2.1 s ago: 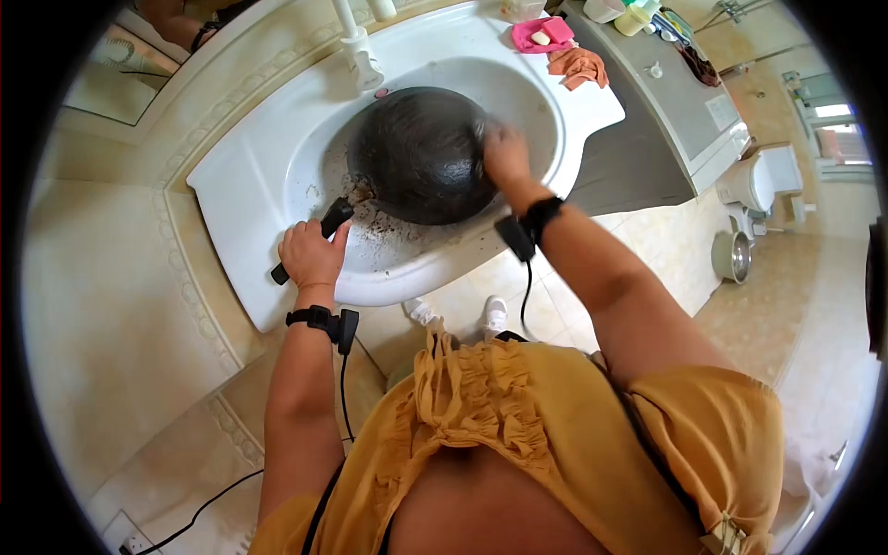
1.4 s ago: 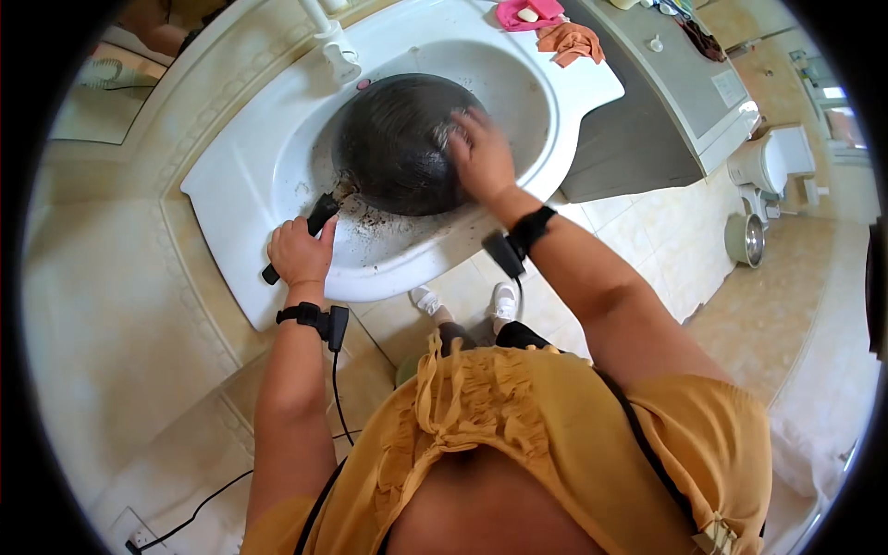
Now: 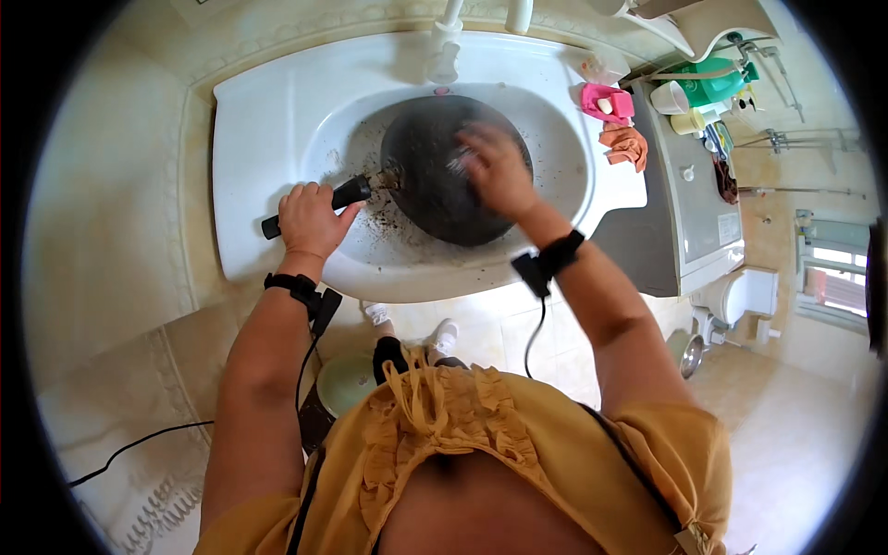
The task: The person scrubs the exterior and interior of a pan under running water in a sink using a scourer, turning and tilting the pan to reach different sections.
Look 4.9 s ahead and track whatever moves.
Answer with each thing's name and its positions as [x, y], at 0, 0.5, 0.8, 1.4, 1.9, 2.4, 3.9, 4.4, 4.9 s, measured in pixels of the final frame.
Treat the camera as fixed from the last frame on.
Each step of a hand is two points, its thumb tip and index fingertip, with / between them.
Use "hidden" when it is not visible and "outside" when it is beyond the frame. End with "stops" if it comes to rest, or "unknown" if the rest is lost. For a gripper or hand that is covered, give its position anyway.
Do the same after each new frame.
black wok with handle: [447, 171] [452, 169] [455, 170] [465, 167] [463, 174] [455, 172] [459, 183] [464, 165] [467, 162]
steel wool scourer: [461, 161] [437, 173] [441, 162] [414, 170] [429, 173] [443, 175] [409, 158] [516, 167] [494, 144]
left hand: [359, 204]/[329, 201] [362, 198]/[334, 193] [369, 195]/[340, 192] [380, 193]/[355, 187] [381, 192]/[357, 186] [381, 197]/[356, 189] [383, 194]/[355, 189] [371, 192]/[339, 189] [372, 194]/[341, 191]
right hand: [462, 159]/[461, 136] [446, 162]/[445, 130] [443, 180]/[443, 138] [422, 176]/[404, 154] [424, 180]/[398, 162] [446, 174]/[428, 144] [421, 163]/[416, 159] [516, 169]/[530, 138] [498, 143]/[505, 123]

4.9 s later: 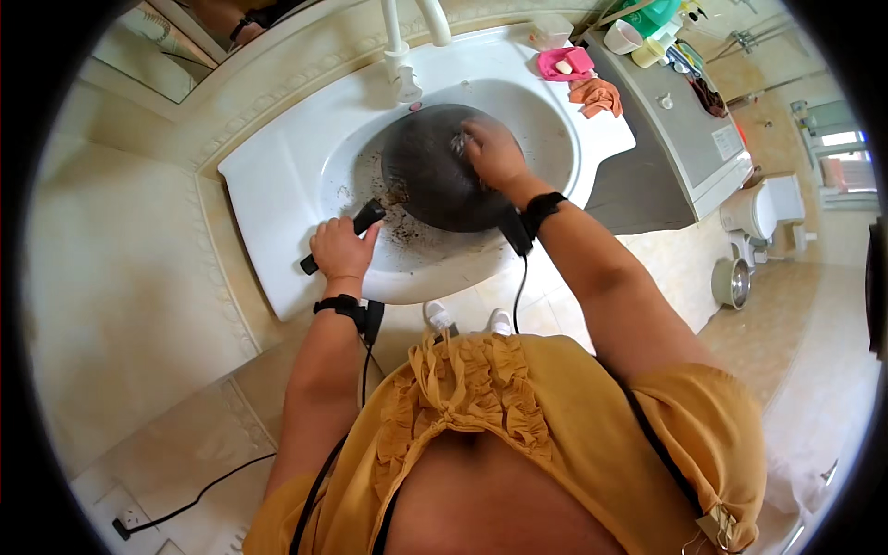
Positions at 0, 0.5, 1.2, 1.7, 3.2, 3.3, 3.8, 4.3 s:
steel wool scourer: [462, 144] [427, 173] [471, 132] [487, 132] [508, 131] [496, 148] [485, 156] hidden
right hand: [465, 142]/[464, 123] [433, 172]/[422, 156] [461, 119]/[469, 111] [479, 139]/[487, 122] [501, 133]/[506, 127] [492, 146]/[501, 133] [491, 164]/[493, 148] [514, 147]/[517, 139]

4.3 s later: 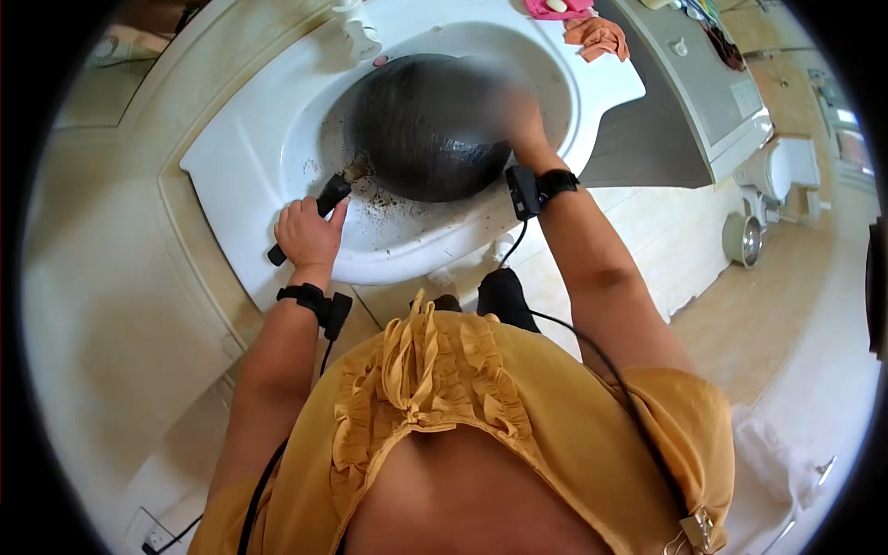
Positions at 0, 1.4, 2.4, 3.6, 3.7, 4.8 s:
black wok with handle: [427, 130] [420, 134] [416, 134] [413, 134] [412, 136] [402, 136]
steel wool scourer: hidden hidden [414, 97] [362, 98] [366, 110] hidden
right hand: [495, 95]/[499, 86] [420, 93]/[410, 77] [427, 94]/[417, 79] [379, 110]/[367, 103] [390, 127]/[372, 117] [377, 169]/[369, 161]

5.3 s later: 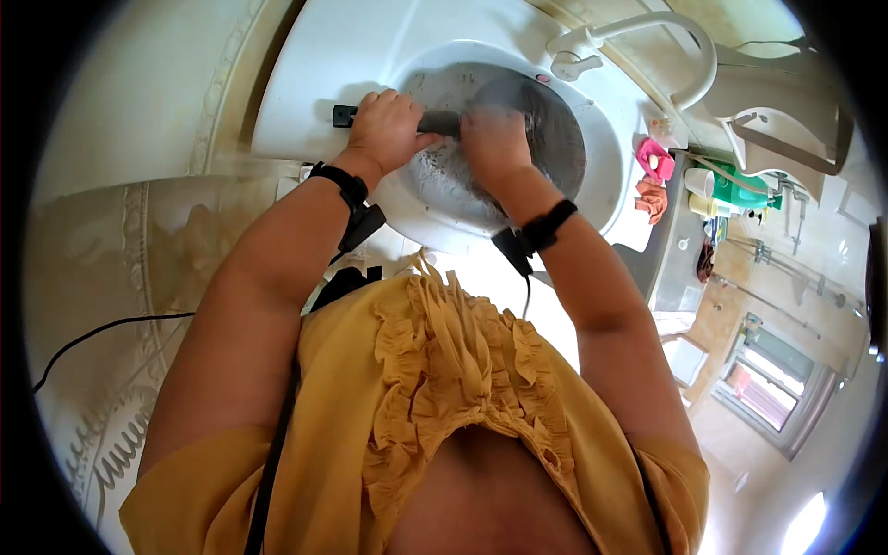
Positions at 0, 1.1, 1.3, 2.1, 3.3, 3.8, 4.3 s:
black wok with handle: [524, 147] [522, 150] [531, 146] [525, 153] [505, 148] stops
steel wool scourer: hidden hidden hidden [572, 238] [560, 147] [534, 127] [534, 136]
left hand: [434, 138]/[411, 121] [429, 143]/[410, 126] [434, 138]/[414, 120] [433, 139]/[410, 119] [405, 134]/[384, 118] stops
right hand: [475, 139]/[472, 130] [476, 151]/[475, 145] [478, 131]/[477, 130] [575, 229]/[583, 215] [569, 132]/[573, 121] [525, 137]/[541, 120] [528, 151]/[540, 131]

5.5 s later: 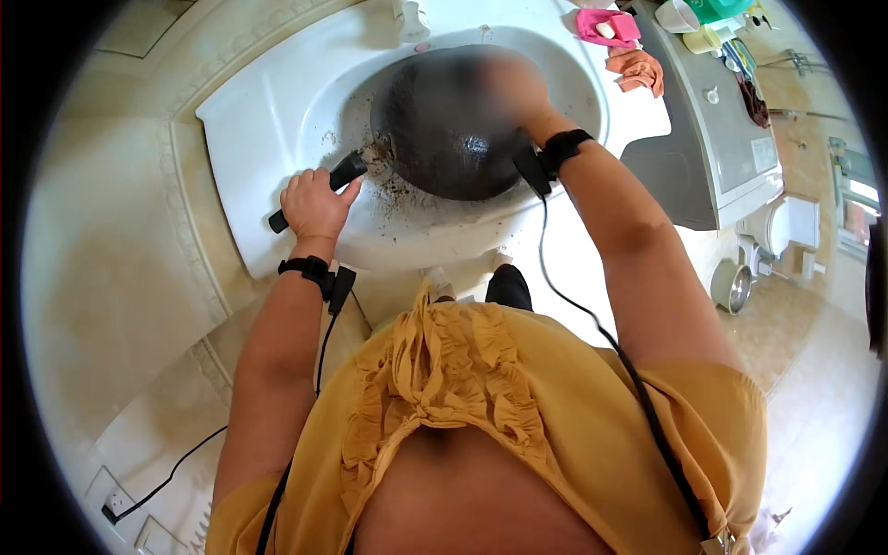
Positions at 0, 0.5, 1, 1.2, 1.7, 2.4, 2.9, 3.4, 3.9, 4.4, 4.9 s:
black wok with handle: [451, 125] [442, 135] [441, 128] [451, 124] [458, 143] [514, 100] [470, 110] [474, 100] [465, 113] [386, 167] [393, 134]
steel wool scourer: hidden hidden [474, 100] [498, 80] [481, 68] [500, 55] [461, 89] [451, 68] [489, 60] [387, 113] [367, 180]
left hand: [357, 179]/[327, 182] [350, 190]/[322, 195] [350, 184]/[323, 190] [351, 177]/[322, 182] [397, 272]/[377, 255] [462, 187]/[470, 196] [477, 219]/[482, 214] [441, 195]/[449, 198] [390, 264]/[414, 231] [385, 304]/[371, 312] [371, 285]/[359, 283]
right hand: [477, 67]/[484, 52] [433, 117]/[440, 91] [478, 110]/[485, 86] [495, 75]/[499, 67] [483, 78]/[484, 64] [505, 68]/[507, 46] [464, 79]/[477, 66] [459, 64]/[462, 54] [495, 54]/[493, 48] [393, 120]/[395, 100] [383, 189]/[378, 168]

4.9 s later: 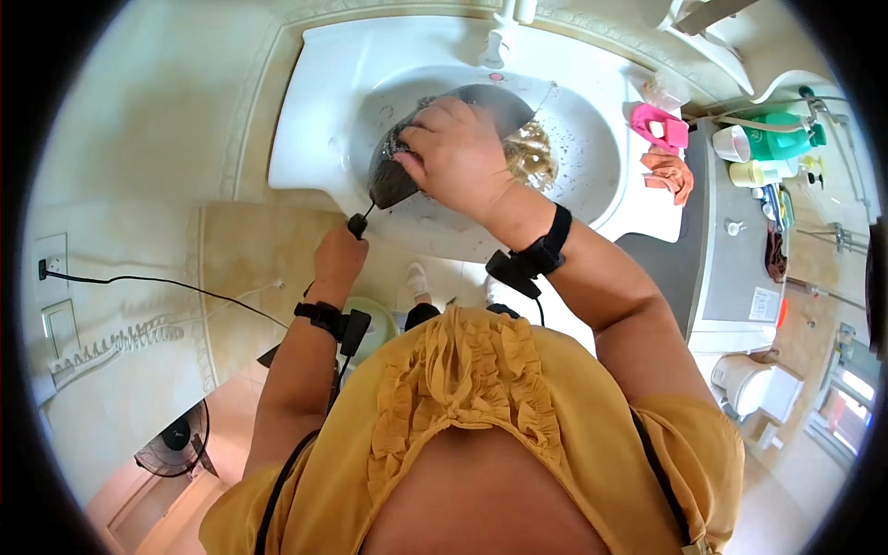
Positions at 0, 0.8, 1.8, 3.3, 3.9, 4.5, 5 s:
black wok with handle: [444, 132] [441, 136] [423, 132] [423, 144] hidden hidden [409, 127]
left hand: [358, 240]/[350, 234] [358, 231]/[351, 223] [355, 221]/[352, 218] [358, 204]/[358, 210] [348, 217]/[341, 219] stops
right hand: [406, 154]/[411, 137] [414, 156]/[413, 129] [405, 131]/[403, 107] [405, 107]/[390, 101] [390, 136]/[365, 142] unknown

